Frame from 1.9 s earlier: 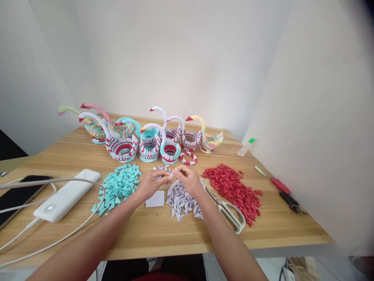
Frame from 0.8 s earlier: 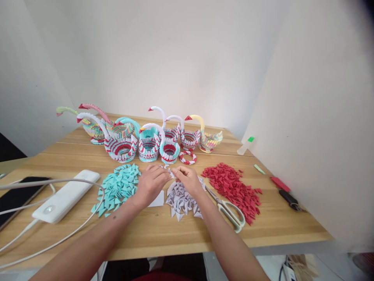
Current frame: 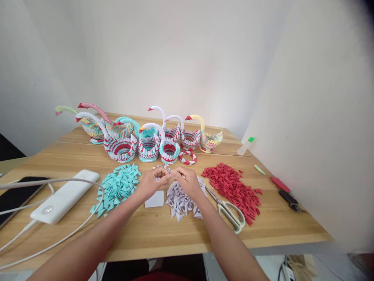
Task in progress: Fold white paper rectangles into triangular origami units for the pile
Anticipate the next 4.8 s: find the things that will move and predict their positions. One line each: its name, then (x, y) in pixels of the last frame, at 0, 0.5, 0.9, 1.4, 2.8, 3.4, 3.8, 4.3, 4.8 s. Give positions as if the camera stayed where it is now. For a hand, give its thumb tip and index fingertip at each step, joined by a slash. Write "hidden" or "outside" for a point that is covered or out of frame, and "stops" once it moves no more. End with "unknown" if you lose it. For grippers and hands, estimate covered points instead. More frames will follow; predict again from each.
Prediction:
small folded white paper: (172, 175) (170, 167) (172, 170) (172, 171) (169, 169) (169, 170) stops
left hand: (171, 175)/(168, 180) (167, 168)/(165, 174) (168, 171)/(167, 175) (170, 173)/(169, 175) (169, 172)/(166, 172) (170, 172)/(169, 177) (170, 172)/(169, 176) (167, 171)/(165, 177) (167, 171)/(165, 176)
right hand: (173, 171)/(173, 180) (179, 165)/(172, 165) (172, 172)/(170, 171) (172, 172)/(172, 172) (175, 169)/(172, 163) (174, 172)/(173, 167) stops

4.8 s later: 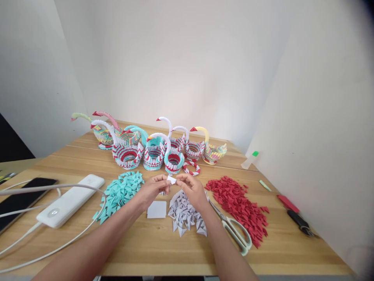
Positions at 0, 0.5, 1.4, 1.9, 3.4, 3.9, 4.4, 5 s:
right hand: (179, 182)/(176, 179) (180, 181)/(178, 179) (179, 183)/(176, 185) (178, 183)/(177, 182) (177, 185)/(173, 187) (177, 184)/(175, 187) (177, 183)/(177, 181) (181, 181)/(177, 176)

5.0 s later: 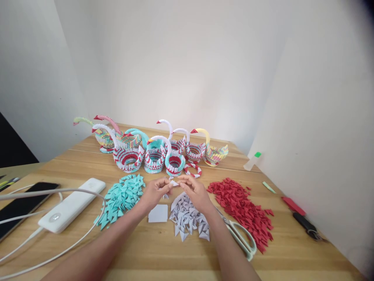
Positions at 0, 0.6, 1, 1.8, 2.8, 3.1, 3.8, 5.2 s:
right hand: (181, 184)/(177, 179) (179, 184)/(179, 189) (179, 184)/(177, 185) (179, 183)/(177, 184) (183, 184)/(173, 181) (179, 187)/(176, 186) (182, 186)/(181, 189) unknown

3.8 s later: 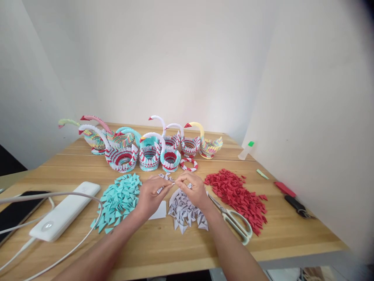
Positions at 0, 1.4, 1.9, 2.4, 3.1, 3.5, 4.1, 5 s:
left hand: (172, 185)/(176, 187) (168, 178)/(167, 185) (170, 180)/(168, 188) (169, 179)/(168, 187) (171, 179)/(170, 186) (171, 179)/(169, 188) (171, 180)/(170, 187) (172, 184)/(170, 188)

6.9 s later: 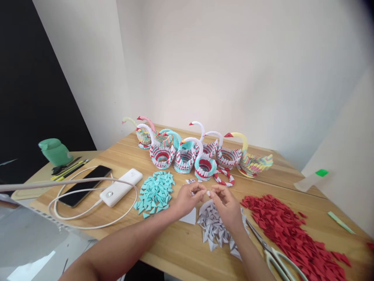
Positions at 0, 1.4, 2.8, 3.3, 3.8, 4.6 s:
white-handled scissors: (271, 253) (271, 253) (275, 259) (256, 245) (234, 241) (236, 242)
right hand: (211, 192)/(211, 189) (213, 196)/(210, 199) (282, 272)/(273, 259) (266, 263)/(256, 240) (244, 258)/(232, 235) (244, 257)/(232, 235)

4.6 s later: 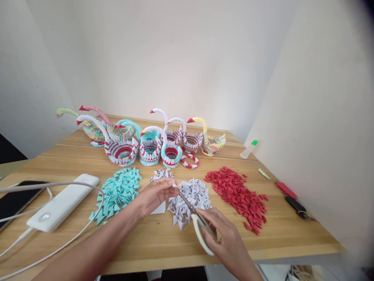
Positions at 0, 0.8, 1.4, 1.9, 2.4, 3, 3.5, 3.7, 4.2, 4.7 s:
small folded white paper: (174, 185) (173, 182) (173, 182) (172, 180) (174, 184) (170, 178) (172, 181) (170, 178) (173, 181) (175, 183)
white-handled scissors: (198, 216) (195, 214) (190, 210) (194, 212) (193, 210) (193, 210) (190, 207) (188, 207) (229, 214) (233, 212)
left hand: (175, 182)/(177, 183) (172, 179)/(174, 179) (174, 179)/(175, 181) (169, 176)/(171, 176) (174, 180)/(176, 181) (169, 174)/(171, 175) (172, 177)/(173, 179) (169, 175)/(170, 176) (172, 178)/(172, 180) (173, 179)/(172, 183)
right hand: (205, 225)/(196, 211) (197, 220)/(190, 205) (195, 215)/(189, 199) (199, 220)/(191, 205) (198, 215)/(190, 201) (197, 217)/(189, 203) (195, 212)/(188, 197) (195, 215)/(189, 199) (236, 219)/(231, 210) (181, 190)/(179, 182)

